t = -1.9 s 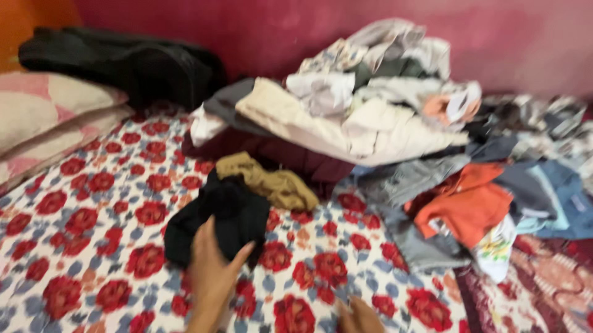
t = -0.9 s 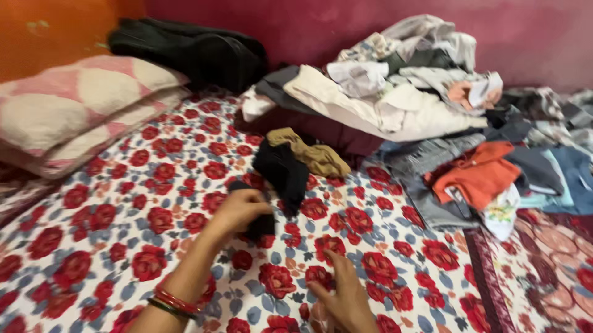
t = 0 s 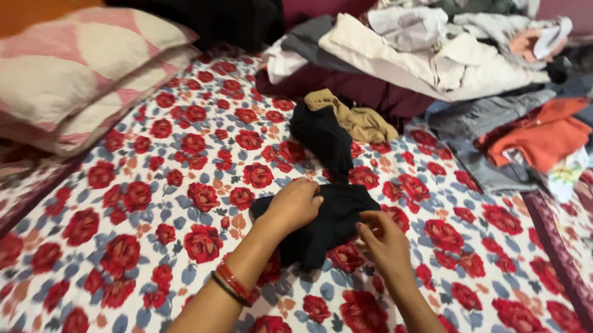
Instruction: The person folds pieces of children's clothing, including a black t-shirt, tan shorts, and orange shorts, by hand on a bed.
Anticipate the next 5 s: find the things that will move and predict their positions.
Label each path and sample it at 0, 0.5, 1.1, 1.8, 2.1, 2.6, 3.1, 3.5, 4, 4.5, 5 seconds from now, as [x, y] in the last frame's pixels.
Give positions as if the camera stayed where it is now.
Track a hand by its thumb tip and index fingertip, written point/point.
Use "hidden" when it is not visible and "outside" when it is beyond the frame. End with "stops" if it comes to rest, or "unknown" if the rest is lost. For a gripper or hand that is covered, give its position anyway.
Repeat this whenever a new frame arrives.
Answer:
black shorts with I love Dad print: [324, 222] [319, 242] [321, 207] [315, 246] [296, 270] stops
left hand: [321, 202]/[314, 196] [322, 199]/[323, 203] [277, 212]/[293, 209] [263, 240]/[248, 224] [258, 259]/[247, 230] [263, 222]/[248, 210] [263, 207]/[253, 209] [262, 205]/[257, 203] [281, 266]/[276, 239] outside/[271, 309] [284, 263]/[285, 244]
right hand: [360, 227]/[363, 219] [319, 246]/[334, 234] [459, 184]/[459, 179] [367, 279]/[380, 242] [351, 275]/[348, 248] [312, 222]/[317, 205] [287, 210]/[289, 190] [299, 203]/[299, 185] [335, 277]/[344, 251] outside/[317, 330] [289, 270]/[288, 247]

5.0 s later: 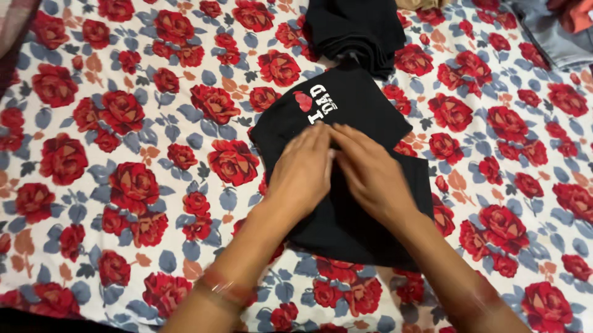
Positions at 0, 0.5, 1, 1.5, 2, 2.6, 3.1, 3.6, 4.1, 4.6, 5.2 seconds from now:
black shorts with I love Dad print: [338, 185] [338, 185] [343, 156] [372, 191] [369, 214] [360, 162] [346, 149] stops
left hand: [332, 152]/[328, 131] [326, 124]/[314, 97] [311, 103]/[295, 73] [288, 170]/[291, 154] [319, 195]/[304, 185] [334, 134]/[343, 123] [352, 148]/[353, 110] [343, 152]/[339, 118] [293, 153]/[258, 137] [303, 154]/[290, 119] [288, 156]/[261, 127]
right hand: [341, 159]/[336, 133] [328, 128]/[323, 101] [341, 87]/[349, 60] [453, 157]/[441, 115] [435, 187]/[430, 176] [381, 115]/[398, 108] [360, 159]/[361, 125] [360, 157]/[363, 130] [379, 201]/[379, 189] [372, 169]/[371, 152] [377, 122]/[396, 93]

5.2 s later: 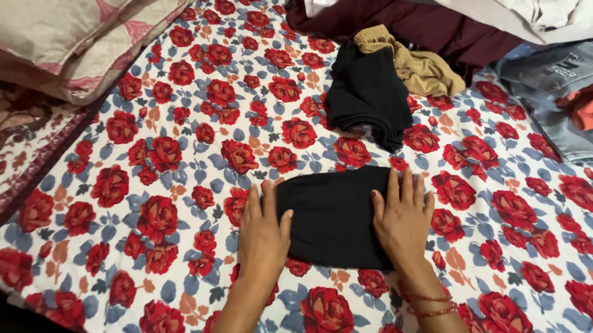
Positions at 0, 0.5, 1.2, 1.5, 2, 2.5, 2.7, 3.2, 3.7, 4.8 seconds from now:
black shorts with I love Dad print: [334, 217] [377, 213] [380, 216] [380, 216] [380, 216] [384, 220] [379, 226] [159, 213] [54, 204] [75, 197]
left hand: [289, 210]/[269, 181] [387, 240]/[381, 213] [395, 246]/[390, 208] [392, 308]/[382, 254] [380, 214]/[372, 182] [361, 221]/[352, 192] [360, 205]/[348, 189] [132, 200]/[127, 182] [32, 222]/outside [311, 174]/[305, 152]
right hand: [375, 190]/[395, 167] [332, 251]/[338, 223] [367, 226]/[353, 198] [364, 181]/[365, 158] [378, 220]/[383, 192] [408, 227]/[423, 209] [409, 217]/[417, 202] [189, 199]/[200, 161] [62, 182]/[71, 147] [310, 196]/[312, 166]

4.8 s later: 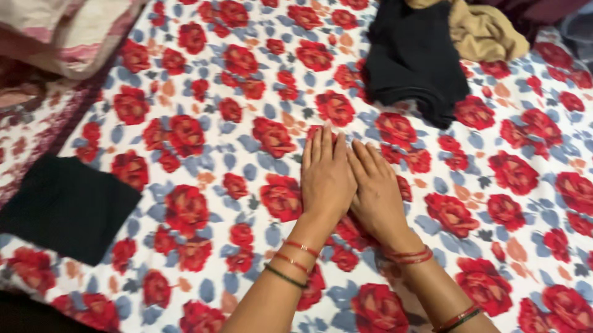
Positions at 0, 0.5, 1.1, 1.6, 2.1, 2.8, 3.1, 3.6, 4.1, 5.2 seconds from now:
black shorts with I love Dad print: hidden hidden hidden hidden hidden hidden [294, 112] [351, 157] [432, 139] [369, 208]
plain black shorts: hidden hidden hidden hidden hidden [398, 141] [387, 130] [489, 58] [475, 73] [475, 73]
small black garment: [415, 60] [416, 56] [421, 116] [424, 153] [405, 146] [563, 146] stops
tan shorts: [482, 32] [482, 32] [476, 41] [523, 111] stops
left hand: [347, 158]/[339, 132] [393, 112]/[395, 83] [376, 144]/[366, 144] [407, 215]/[403, 214] [362, 142]/[353, 132] [359, 103]/[348, 80] [276, 115]/[263, 89] [301, 111]/[294, 98] [429, 132]/[427, 93] [361, 247]/[357, 210]
right hand: [347, 183]/[349, 149] [424, 117]/[437, 93] [446, 187]/[445, 172] [414, 162]/[427, 148] [450, 124]/[452, 124] [410, 200]/[404, 186] [446, 169]/[468, 150] [560, 55]/outside [497, 124]/[489, 106] [360, 286]/[364, 250]

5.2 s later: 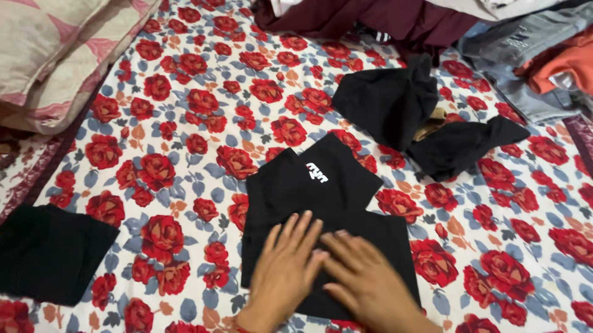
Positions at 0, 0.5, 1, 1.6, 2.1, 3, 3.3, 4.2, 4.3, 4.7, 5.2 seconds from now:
black shorts with I love Dad print: [324, 217] [310, 225] [326, 197] [325, 209] [325, 209] [333, 183] [318, 185] [310, 210] [314, 214] [311, 207] [304, 206]
left hand: [322, 252]/[315, 221] [272, 166]/[257, 150] [274, 158]/[271, 148] [325, 200]/[314, 180] [333, 263]/[332, 228] [267, 186]/[267, 173] [261, 167]/[255, 160] [250, 155]/[241, 154] [259, 167]/[241, 163] [302, 208]/[292, 179] [257, 183]/[231, 179]
right hand: [329, 288]/[326, 255] [338, 169]/[354, 159] [362, 147]/[372, 129] [333, 193]/[339, 163] [337, 255]/[343, 220] [409, 174]/[405, 158] [357, 154]/[362, 142] [370, 220]/[382, 187] [376, 228]/[384, 189] [320, 210]/[333, 181] [318, 205]/[332, 176]

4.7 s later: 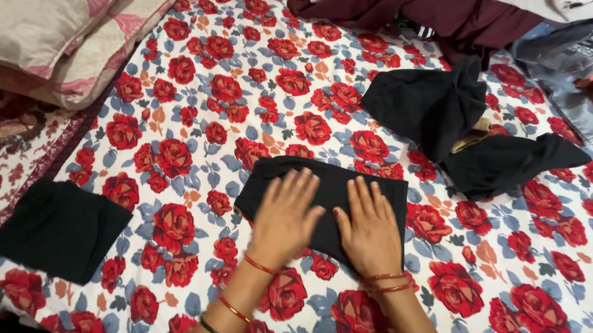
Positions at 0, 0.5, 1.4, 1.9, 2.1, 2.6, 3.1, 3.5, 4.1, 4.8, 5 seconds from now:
black shorts with I love Dad print: [329, 208] [322, 207] [377, 219] [377, 219] [377, 219] [377, 219] [390, 231] [323, 232] [22, 221] [57, 218] [57, 218]
left hand: [320, 209]/[312, 177] [276, 177]/[250, 170] [384, 227]/[379, 190] [360, 303]/[361, 258] [350, 276]/[348, 250] [366, 199]/[358, 171] [347, 224]/[335, 192] [298, 215]/[304, 198] [15, 239]/[2, 227] [77, 194]/[51, 177] [89, 196]/[58, 174]
right hand: [338, 212]/[355, 182] [337, 207]/[355, 178] [399, 245]/[405, 214] [330, 199]/[330, 168] [349, 167]/[359, 142] [362, 228]/[366, 198] [379, 242]/[394, 211] [372, 225]/[360, 219] [72, 191]/[74, 179] [77, 193]/[81, 166] [97, 200]/[90, 170]

